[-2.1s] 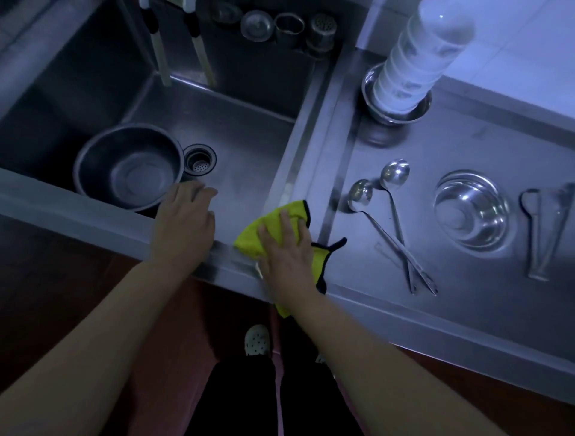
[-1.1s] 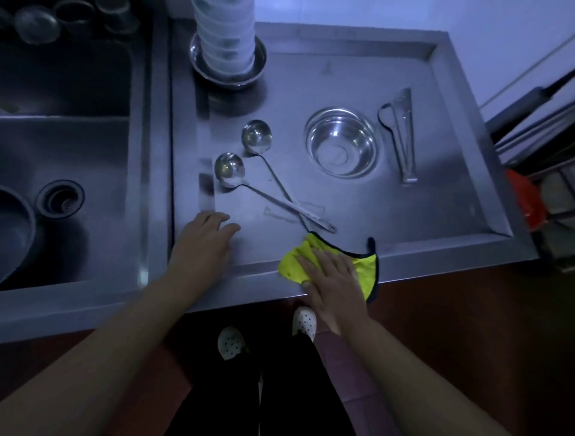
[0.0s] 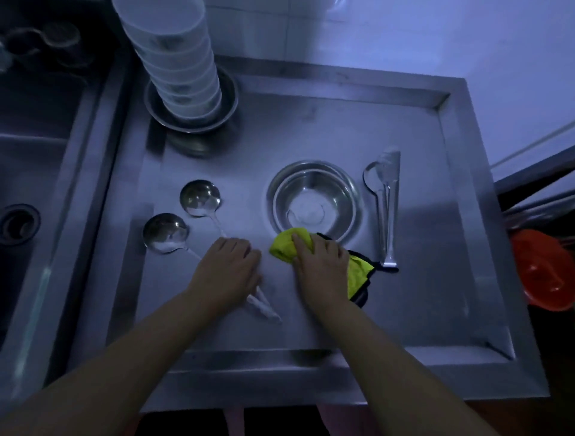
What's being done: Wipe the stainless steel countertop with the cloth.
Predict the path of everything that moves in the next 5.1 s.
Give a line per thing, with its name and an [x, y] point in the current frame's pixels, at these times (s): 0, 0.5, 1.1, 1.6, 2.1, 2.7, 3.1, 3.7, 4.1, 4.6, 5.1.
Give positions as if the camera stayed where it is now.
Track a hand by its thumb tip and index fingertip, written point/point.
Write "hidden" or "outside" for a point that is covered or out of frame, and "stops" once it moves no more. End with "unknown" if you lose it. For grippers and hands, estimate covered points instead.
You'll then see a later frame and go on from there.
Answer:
yellow cloth with black trim: [323, 261] [306, 203] [336, 213] [319, 192] [304, 219] [299, 204] [295, 190] [198, 229] [188, 244] [240, 224] [169, 213]
pair of steel ladles: [207, 241] [207, 241] [207, 241] [207, 241] [207, 241] [207, 241] [207, 241] [208, 271] [194, 276] [144, 224] [48, 218]
left hand: [251, 277]/[243, 268] [286, 235]/[276, 229] [286, 233]/[279, 227] [286, 233]/[279, 230] [287, 230]/[278, 217] [292, 225]/[284, 199] [247, 259]/[210, 263] [233, 290]/[204, 303] [203, 290]/[189, 309] [128, 257]/[124, 262] [35, 253]/[28, 269]
right hand: [298, 257]/[298, 233] [293, 200]/[298, 192] [326, 215]/[325, 215] [324, 203]/[320, 196] [305, 224]/[303, 219] [303, 217]/[294, 200] [302, 204]/[294, 187] [214, 240]/[184, 225] [196, 248]/[171, 249] [221, 226]/[236, 195] [146, 218]/[147, 175]

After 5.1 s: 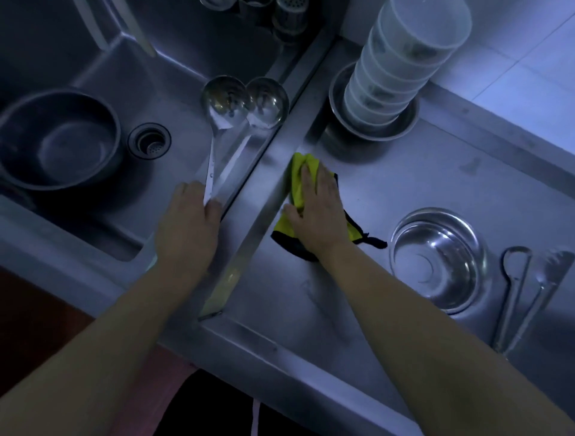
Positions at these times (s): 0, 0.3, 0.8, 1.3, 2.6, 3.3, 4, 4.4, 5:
yellow cloth with black trim: [310, 207] [272, 264] [241, 350] [368, 378] [479, 435] [574, 396] [560, 331] [549, 293] [495, 411]
pair of steel ladles: [222, 166] [203, 173] [207, 192] [294, 246] [295, 240] stops
steel serving tongs: [526, 301] [526, 301] [526, 301] [526, 301] [526, 301] [529, 275] [487, 246] [433, 234] [363, 260]
left hand: [209, 196]/[200, 209] [186, 204]/[177, 216] [188, 229]/[178, 239] [279, 273]/[269, 275] [409, 362]/[394, 337] [527, 353]/[517, 337] [475, 290]/[477, 299] [422, 290]/[414, 290] [341, 318]/[338, 325]
right hand: [288, 201]/[309, 163] [247, 262]/[265, 218] [236, 337]/[218, 311] [345, 363]/[366, 319] [437, 416]/[443, 373] [528, 378]/[534, 340] [514, 320]/[519, 286] [514, 276]/[530, 248] [458, 380]/[491, 353]

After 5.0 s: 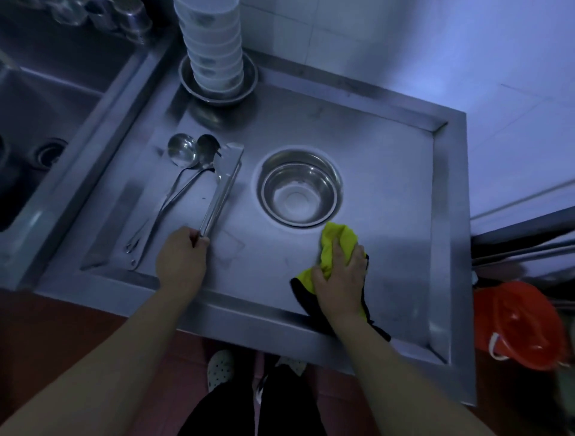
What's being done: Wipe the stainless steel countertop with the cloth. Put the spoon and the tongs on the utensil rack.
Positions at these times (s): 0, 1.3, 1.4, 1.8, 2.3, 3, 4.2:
yellow cloth with black trim: [332, 274] [334, 308] [354, 304] [466, 297] [416, 350] stops
pair of steel ladles: [169, 196] [169, 196] [169, 196] [169, 196] [169, 196] [169, 196] [178, 186]
steel serving tongs: [220, 191] [213, 202] [213, 202] [213, 202] [213, 202] [213, 202] [209, 192]
left hand: [201, 235]/[199, 241] [311, 299]/[316, 286] [339, 299]/[350, 284] [454, 309]/[472, 297] [383, 398]/[402, 394] [179, 307]/[191, 279] [148, 193]/[144, 195]
right hand: [316, 267]/[336, 239] [372, 330]/[368, 310] [405, 338]/[390, 312] [529, 345]/[523, 325] [467, 421]/[443, 389] [326, 297]/[305, 292] [201, 203]/[198, 206]

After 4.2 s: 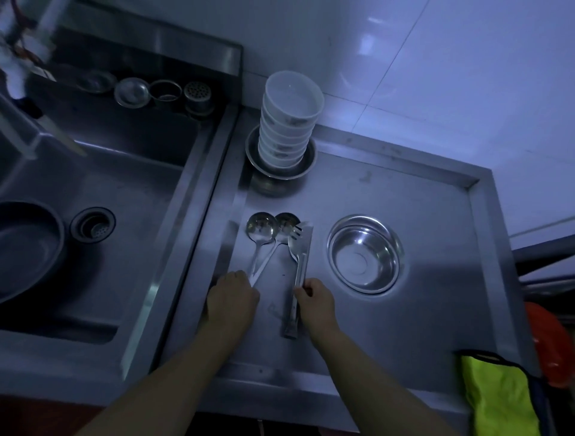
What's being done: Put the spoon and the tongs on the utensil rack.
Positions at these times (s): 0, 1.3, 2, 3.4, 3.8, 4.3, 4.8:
pair of steel ladles: [258, 265] outside hidden hidden hidden hidden hidden
steel serving tongs: [298, 274] outside hidden hidden hidden hidden hidden
left hand: [247, 285]/[241, 286] outside unknown
right hand: [297, 289]/[302, 297] outside unknown

